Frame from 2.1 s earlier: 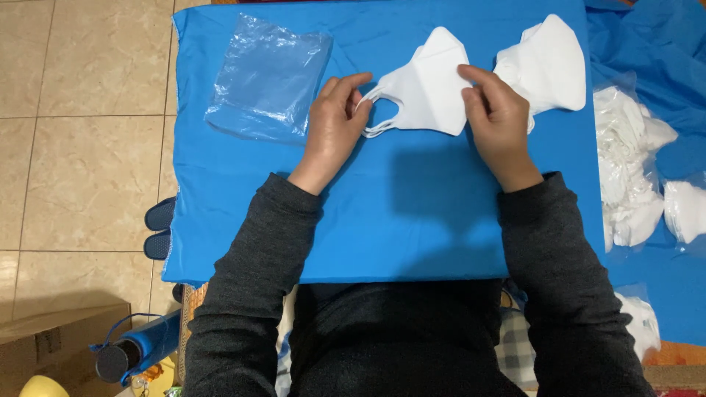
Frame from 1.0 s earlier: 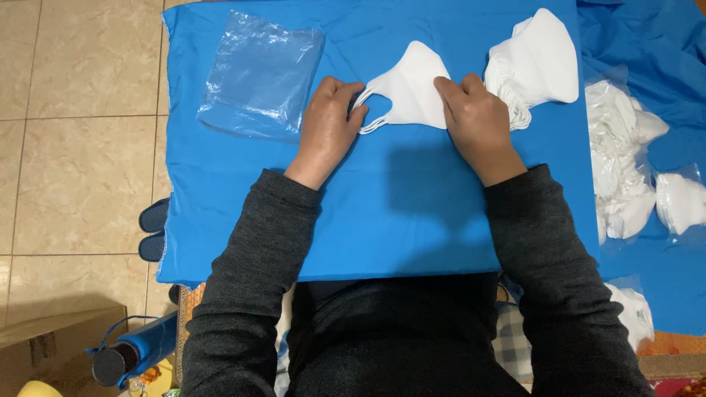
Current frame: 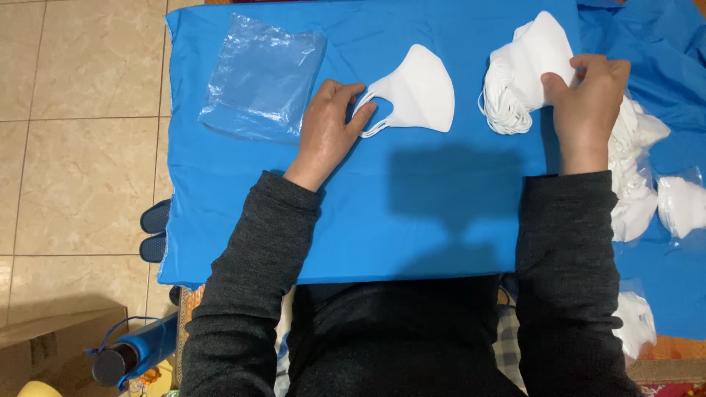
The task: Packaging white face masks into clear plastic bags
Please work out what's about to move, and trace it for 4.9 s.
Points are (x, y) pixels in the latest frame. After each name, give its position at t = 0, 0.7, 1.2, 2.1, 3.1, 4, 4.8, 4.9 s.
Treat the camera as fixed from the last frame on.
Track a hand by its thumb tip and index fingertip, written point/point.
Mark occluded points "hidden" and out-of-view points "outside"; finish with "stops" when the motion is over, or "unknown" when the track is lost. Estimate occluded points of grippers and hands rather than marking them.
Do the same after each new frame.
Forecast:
white face mask: (541, 60) (548, 50) (461, 75) (420, 85) stops
left hand: (372, 105)/(363, 85) (370, 104)/(362, 83) (400, 121)/(380, 55) (360, 105)/(363, 79) (374, 108)/(361, 81) (369, 102)/(359, 78) stops
right hand: (547, 77)/(574, 61) (558, 78)/(594, 23) (484, 91)/(487, 61) (451, 92)/(443, 77) (567, 67)/(580, 40) (558, 76)/(583, 55) (556, 79)/(572, 70) (557, 80)/(577, 67)

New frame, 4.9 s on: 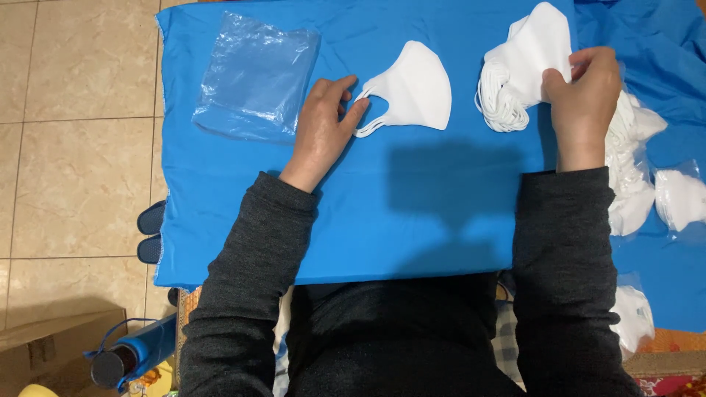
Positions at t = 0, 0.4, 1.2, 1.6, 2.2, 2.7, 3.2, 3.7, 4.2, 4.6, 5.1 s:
white face mask: (537, 52) (543, 50) (424, 72) (416, 81) (413, 86) stops
left hand: (364, 102)/(355, 78) (364, 103)/(355, 78) (366, 95)/(365, 65) (359, 98)/(360, 74) stops
right hand: (554, 76)/(573, 63) (559, 71)/(575, 60) (454, 88)/(463, 50) (448, 93)/(450, 64) (445, 95)/(436, 83) (547, 62)/(559, 37) (549, 74)/(580, 52) (550, 76)/(580, 43) (548, 77)/(571, 56) stops

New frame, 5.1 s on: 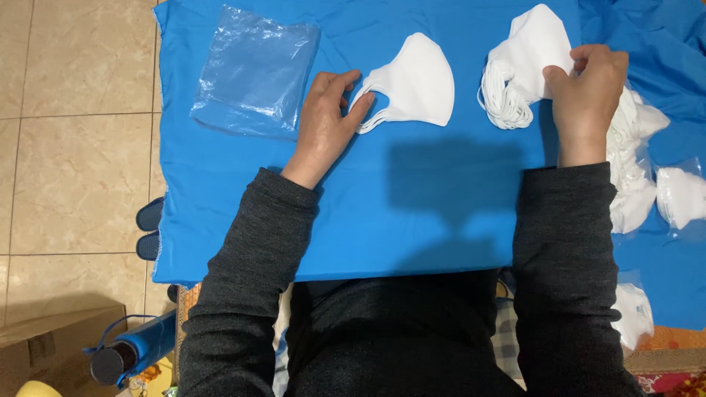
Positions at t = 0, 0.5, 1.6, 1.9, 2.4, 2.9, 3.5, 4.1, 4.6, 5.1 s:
white face mask: (536, 52) (544, 48) (423, 74) (416, 81) (420, 82) (420, 82) (420, 82) hidden hidden hidden
white face mask: hidden hidden (542, 54) (542, 54) (542, 54) (541, 52) (557, 32) (429, 65) (416, 80) (415, 82)
left hand: (370, 97)/(360, 73) (370, 97)/(359, 73) (361, 92)/(358, 58) (363, 101)/(363, 71) (371, 105)/(356, 74) (369, 97)/(355, 70) (372, 97)/(356, 66) (365, 91)/(357, 50) (368, 107)/(361, 73) (364, 106)/(359, 75)
right hand: (549, 70)/(573, 56) (552, 72)/(582, 46) (454, 85)/(459, 52) (447, 91)/(444, 68) (486, 69)/(484, 53) (550, 71)/(580, 47) (589, 45)/(591, 40) (459, 78)/(466, 45) (447, 88)/(439, 72) (448, 89)/(441, 74)

